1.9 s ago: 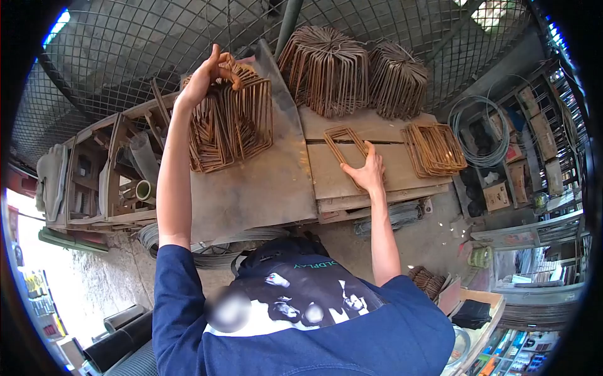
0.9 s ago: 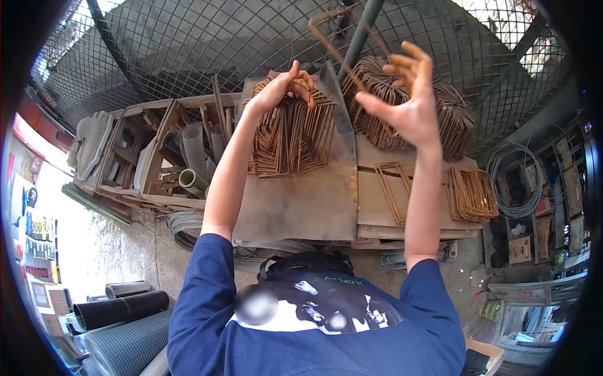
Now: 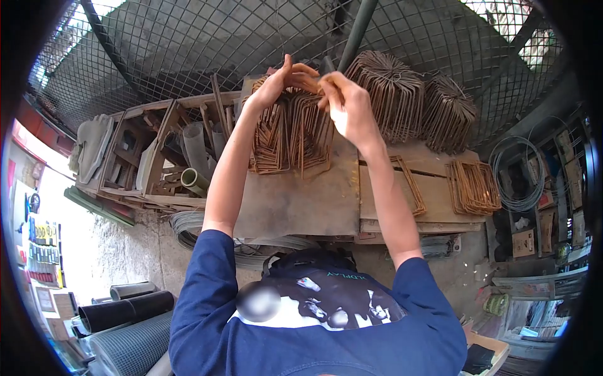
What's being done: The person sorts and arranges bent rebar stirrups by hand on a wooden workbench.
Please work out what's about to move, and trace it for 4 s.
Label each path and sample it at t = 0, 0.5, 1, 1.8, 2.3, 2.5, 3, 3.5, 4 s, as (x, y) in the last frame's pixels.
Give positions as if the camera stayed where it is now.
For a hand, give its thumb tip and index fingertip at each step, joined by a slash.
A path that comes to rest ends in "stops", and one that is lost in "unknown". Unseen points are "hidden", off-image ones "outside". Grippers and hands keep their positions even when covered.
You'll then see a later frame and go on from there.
rusty rectangular rebar stirrup: hidden hidden hidden (395, 185) (397, 184) (397, 184) (397, 183) (407, 166) (345, 184)
left hand: (288, 54)/(316, 77) (284, 53)/(310, 79) (291, 57)/(317, 80) (290, 54)/(314, 89) stops
right hand: (324, 85)/(324, 87) (309, 77)/(305, 77) (293, 127)/(344, 96) (386, 189)/(412, 168) (389, 197)/(415, 173) (389, 191)/(416, 170) (383, 187)/(387, 185) (417, 162)/(414, 166) (353, 209)/(361, 190)

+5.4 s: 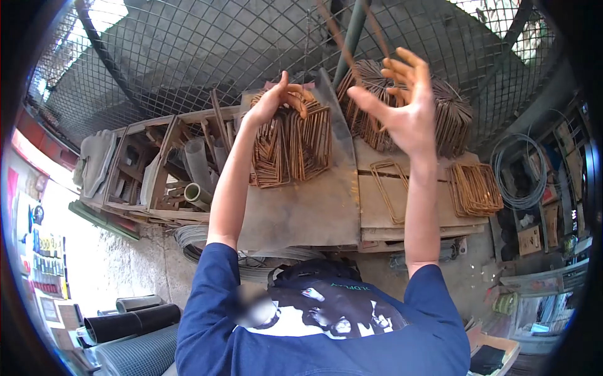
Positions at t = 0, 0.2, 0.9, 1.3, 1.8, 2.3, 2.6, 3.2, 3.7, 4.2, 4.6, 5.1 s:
rusty rectangular rebar stirrup: (358, 47) (350, 78) (327, 123) (326, 147) (319, 145) (317, 144) hidden hidden hidden hidden hidden hidden
rusty rectangular rebar stirrup: (392, 192) (392, 192) (392, 192) (392, 192) (392, 192) (392, 192) (392, 192) (393, 192) (420, 179) (429, 109) (331, 46) (326, 145)
right hand: (353, 95)/(400, 54) (330, 118)/(373, 72) (325, 159)/(362, 119) (317, 159)/(349, 129) (326, 98)/(330, 100) (298, 86)/(297, 90) (337, 117)/(352, 102) (392, 202)/(414, 183) (421, 185)/(422, 182) (421, 154)/(443, 128) (346, 94)/(383, 50) (317, 181)/(348, 153)

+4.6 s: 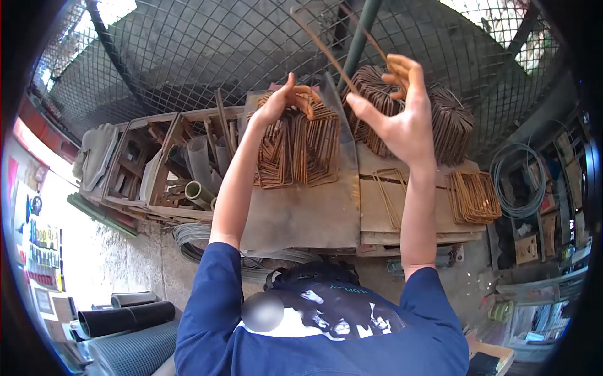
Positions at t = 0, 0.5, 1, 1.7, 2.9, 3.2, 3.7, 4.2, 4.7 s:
rusty rectangular rebar stirrup: (347, 52) (331, 148) (316, 159) (307, 152) hidden hidden hidden hidden hidden
left hand: (291, 71)/(319, 102) (290, 70)/(323, 96) (292, 72)/(323, 96) (292, 70)/(317, 103) (293, 72)/(317, 106) (296, 73)/(319, 105) (297, 90)/(301, 88) (288, 146)/(244, 135) (288, 166)/(238, 138)
right hand: (354, 98)/(392, 58) (320, 183)/(352, 157) (323, 112)/(323, 110) (290, 144)/(338, 113) (299, 155)/(348, 132) (298, 153)/(345, 132) (300, 99)/(303, 89) (302, 65)/(298, 95) (287, 40)/(301, 68)

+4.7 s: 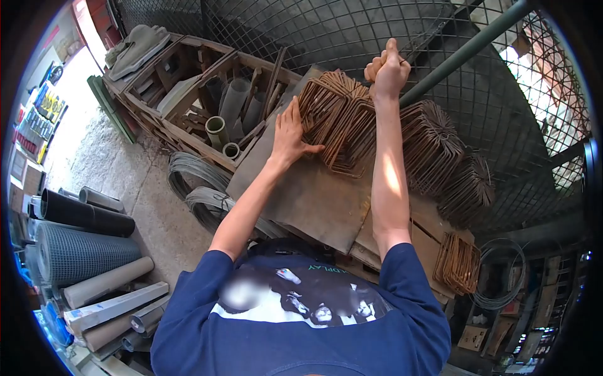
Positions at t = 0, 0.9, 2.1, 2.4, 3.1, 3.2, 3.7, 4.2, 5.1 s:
rusty rectangular rebar stirrup: (401, 230) (401, 230) (401, 230) (401, 230) (401, 230) (401, 230) (401, 230) (400, 227) (428, 220)
wire-strung bundle of rusty stirrups: (339, 120) (345, 124) (362, 145) (354, 140) (359, 139) (359, 140) (361, 139) (358, 136) (360, 143)
left hand: (322, 148)/(292, 98) (363, 115)/(351, 83) (391, 121)/(387, 126) (388, 116)/(383, 124) (382, 110)/(376, 118) (381, 109)/(375, 119) (381, 115)/(376, 118) stops
right hand: (393, 40)/(392, 70) (388, 36)/(393, 68) (400, 122)/(421, 119) (351, 156)/(397, 158) (362, 170)/(399, 168) (381, 189)/(414, 186) (386, 225)/(417, 219) (389, 222)/(417, 219) (434, 233)/(437, 227)

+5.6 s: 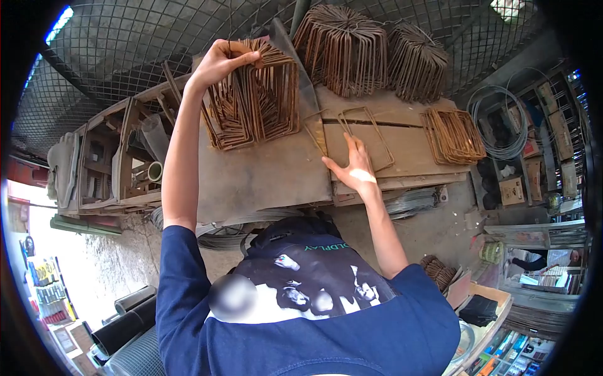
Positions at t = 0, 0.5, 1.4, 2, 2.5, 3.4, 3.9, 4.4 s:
rusty rectangular rebar stirrup: (330, 139) (327, 139) (288, 10) (274, 85) (262, 100) hidden hidden hidden
wire-strung bundle of rusty stirrups: (252, 97) (248, 94) (246, 95) (242, 99) (243, 98) (236, 96) (238, 112) (238, 120)
left hand: (258, 56)/(257, 60) (261, 59)/(264, 55) (251, 37)/(265, 49) (244, 29)/(266, 42) (236, 29)/(263, 57) (204, 26)/(224, 56) (248, 54)/(245, 55) (244, 51)/(233, 43)
right hand: (325, 161)/(349, 133) (327, 162)/(349, 130) (325, 49)/(360, 5) (289, 124)/(324, 83) (285, 53)/(284, 44) (236, 10)/(225, 14) (261, 1)/(244, 8) (261, 2)/(249, 9)

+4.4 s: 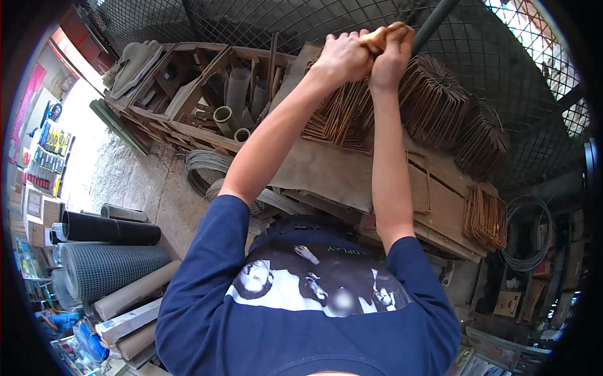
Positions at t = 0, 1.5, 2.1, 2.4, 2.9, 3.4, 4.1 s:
wire-strung bundle of rusty stirrups: (339, 103) (338, 88) (373, 89) (365, 101) (362, 99) (361, 96) (362, 93)
left hand: (369, 56)/(361, 46) (348, 113)/(296, 82) (357, 106)/(316, 68) (368, 74)/(367, 68) (378, 70)/(378, 75) stops
right hand: (405, 28)/(393, 29) (381, 5)/(376, 32) (408, 32)/(385, 61) (400, 30)/(388, 63) (475, 164)/(490, 175) (473, 192)/(476, 201) (468, 193)/(468, 203)

